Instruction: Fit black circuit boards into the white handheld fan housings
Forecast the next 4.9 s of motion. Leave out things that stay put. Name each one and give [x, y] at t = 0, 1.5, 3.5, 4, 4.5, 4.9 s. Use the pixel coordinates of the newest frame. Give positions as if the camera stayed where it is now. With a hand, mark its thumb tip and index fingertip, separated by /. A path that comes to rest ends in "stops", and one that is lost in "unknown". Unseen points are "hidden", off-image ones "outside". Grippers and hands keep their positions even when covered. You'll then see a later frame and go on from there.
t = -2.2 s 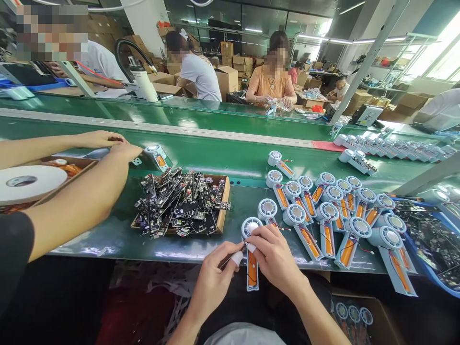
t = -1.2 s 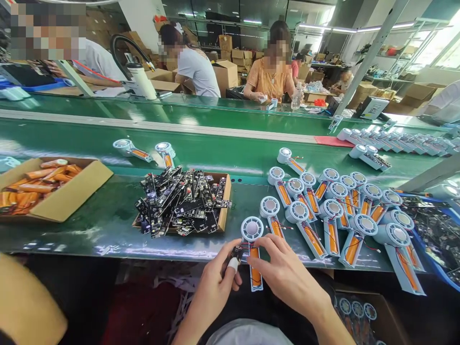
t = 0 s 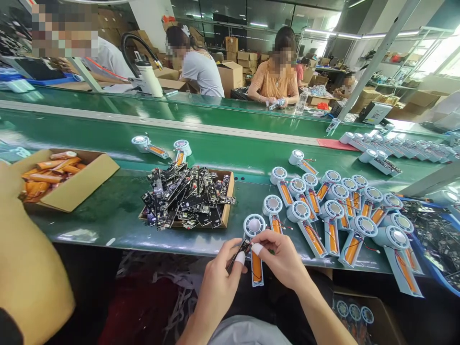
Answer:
white handheld fan housing: [256, 245] [258, 246] [248, 242] [253, 240] [260, 240] [267, 240]
black circuit board: [242, 249] [246, 252] hidden hidden [276, 242] [264, 268]
left hand: [241, 255]/[243, 243] [239, 259]/[250, 248] [260, 263]/[252, 232] [256, 254]/[255, 230] unknown

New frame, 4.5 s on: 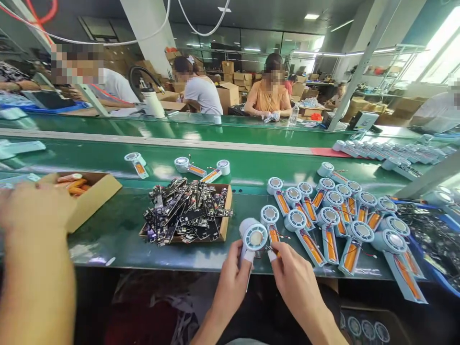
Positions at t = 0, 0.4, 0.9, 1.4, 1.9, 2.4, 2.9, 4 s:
white handheld fan housing: [257, 247] [259, 248] [260, 250] [257, 244] [249, 239] [255, 232] [244, 228] [244, 228]
black circuit board: [272, 252] [261, 279] [268, 260] [264, 257] [254, 266] [256, 243] [239, 237] [239, 237]
right hand: [276, 258]/[268, 253] [261, 287]/[268, 301] [265, 254]/[270, 278] [268, 267]/[263, 246] [263, 281]/[251, 245] [262, 261]/[257, 235] [285, 241]/[279, 228] [286, 251]/[272, 248]

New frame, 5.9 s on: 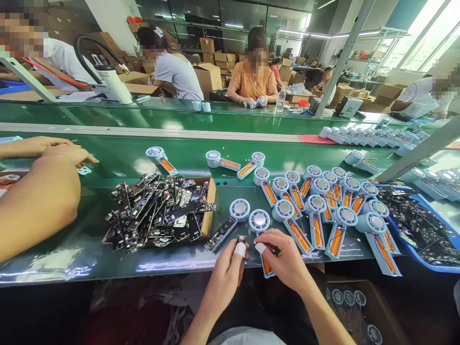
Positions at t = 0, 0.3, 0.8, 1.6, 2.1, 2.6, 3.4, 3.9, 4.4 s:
white handheld fan housing: [263, 241] [261, 238] [260, 236] [263, 240] [258, 242] [257, 241] [255, 248] stops
black circuit board: [242, 241] [248, 246] [248, 244] [248, 247] [240, 245] [239, 242] [245, 247] stops
left hand: [244, 243]/[246, 250] [249, 248]/[248, 266] [244, 254]/[251, 261] [245, 252]/[249, 263] [235, 251]/[242, 239] [233, 256]/[253, 240] [245, 255]/[251, 258] [238, 259]/[240, 243] [239, 259]/[248, 247]
right hand: [261, 246]/[252, 246] [261, 244]/[251, 247] [260, 243]/[252, 248] [259, 244]/[248, 247] [279, 250]/[265, 237] [273, 251]/[260, 252] [255, 254]/[244, 249] [255, 248]/[249, 251] [254, 246]/[247, 250]

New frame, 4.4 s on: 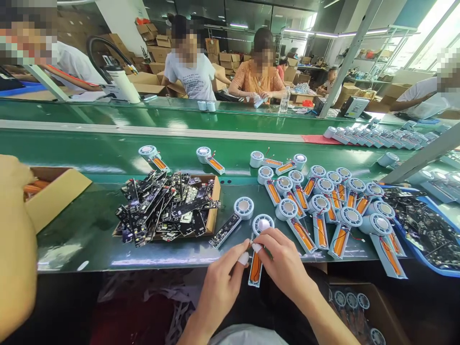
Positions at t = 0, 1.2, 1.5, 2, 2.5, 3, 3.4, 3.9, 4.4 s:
black circuit board: [249, 247] [238, 251] [239, 250] [249, 247] [255, 247] [269, 276] [280, 274] [284, 269] [288, 254]
left hand: [243, 256]/[252, 244] [231, 260]/[252, 244] [231, 257]/[254, 242] [242, 253]/[251, 243] [243, 255]/[260, 246] [245, 256]/[260, 243] [261, 252]/[264, 250] [260, 247]/[261, 240] [259, 247]/[253, 234]
right hand: [258, 243]/[251, 247] [263, 243]/[263, 231] [258, 244]/[254, 245] [262, 244]/[252, 246] [262, 245]/[250, 242] [265, 242]/[260, 244] [271, 248]/[268, 251] [281, 248]/[280, 245] [280, 253]/[277, 238]

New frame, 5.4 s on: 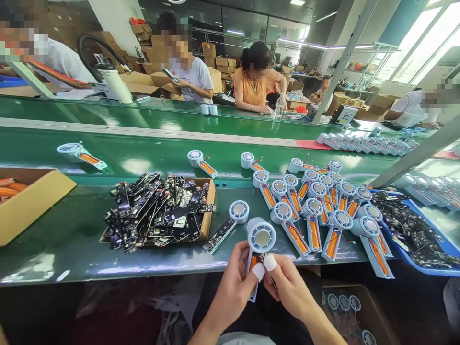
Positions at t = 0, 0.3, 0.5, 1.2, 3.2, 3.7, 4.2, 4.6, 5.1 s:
white handheld fan housing: [229, 224] [229, 224] [229, 224] [229, 224] [245, 139] [282, 151] stops
white handheld fan housing: [257, 252] [251, 249] [249, 248] [254, 241] [254, 135] [289, 152] stops
black circuit board: [270, 275] [266, 267] [262, 267] [261, 269] hidden [291, 157] stops
white handheld fan housing: [201, 162] [201, 162] [201, 162] [201, 162] [201, 162] [201, 162] [233, 152] [225, 138] [251, 227]
white handheld fan housing: [253, 163] [253, 163] [253, 163] [253, 163] [253, 163] [281, 157] [246, 143] [244, 140] [260, 213]
left hand: [263, 261]/[257, 244] [254, 252]/[254, 243] [253, 251]/[252, 245] [253, 247]/[246, 236] unknown
right hand: [265, 252]/[272, 284] [263, 271]/[262, 255] [265, 272]/[259, 252] [264, 274]/[255, 243] [247, 159]/[252, 155] [279, 162]/[282, 159] [244, 161]/[247, 154] [236, 156]/[240, 150] [243, 234]/[250, 230]

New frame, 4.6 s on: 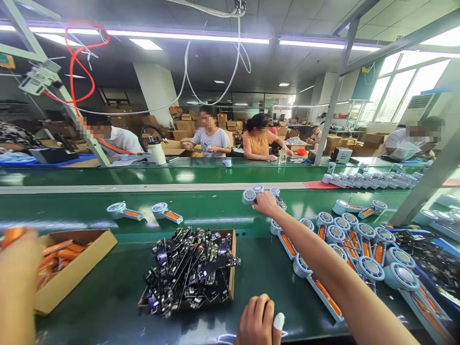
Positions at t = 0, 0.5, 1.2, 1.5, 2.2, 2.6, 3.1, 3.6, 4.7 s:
white handheld fan housing: [254, 200] [281, 280] [287, 283] [287, 283] [288, 292] [283, 286] [275, 290] [271, 289] [270, 292]
white handheld fan housing: [262, 195] [284, 265] [289, 270] stops
black circuit board: hidden hidden hidden hidden hidden [228, 287] [256, 310] [252, 323] [256, 314]
left hand: [274, 318]/[275, 302] [255, 302]/[254, 289] [268, 299]/[266, 312] [281, 314]/[276, 342] [218, 257]/[221, 254] [234, 294]/[236, 282] [259, 312]/[262, 316] [267, 309]/[265, 328] [256, 321]/[261, 324]
right hand: [253, 206]/[257, 200] [269, 291]/[275, 286] [280, 297]/[270, 280] [270, 276]/[260, 268] [299, 318]/[283, 297] [281, 298]/[276, 307] [269, 318]/[262, 318] [275, 309]/[260, 308] [273, 307]/[267, 316]

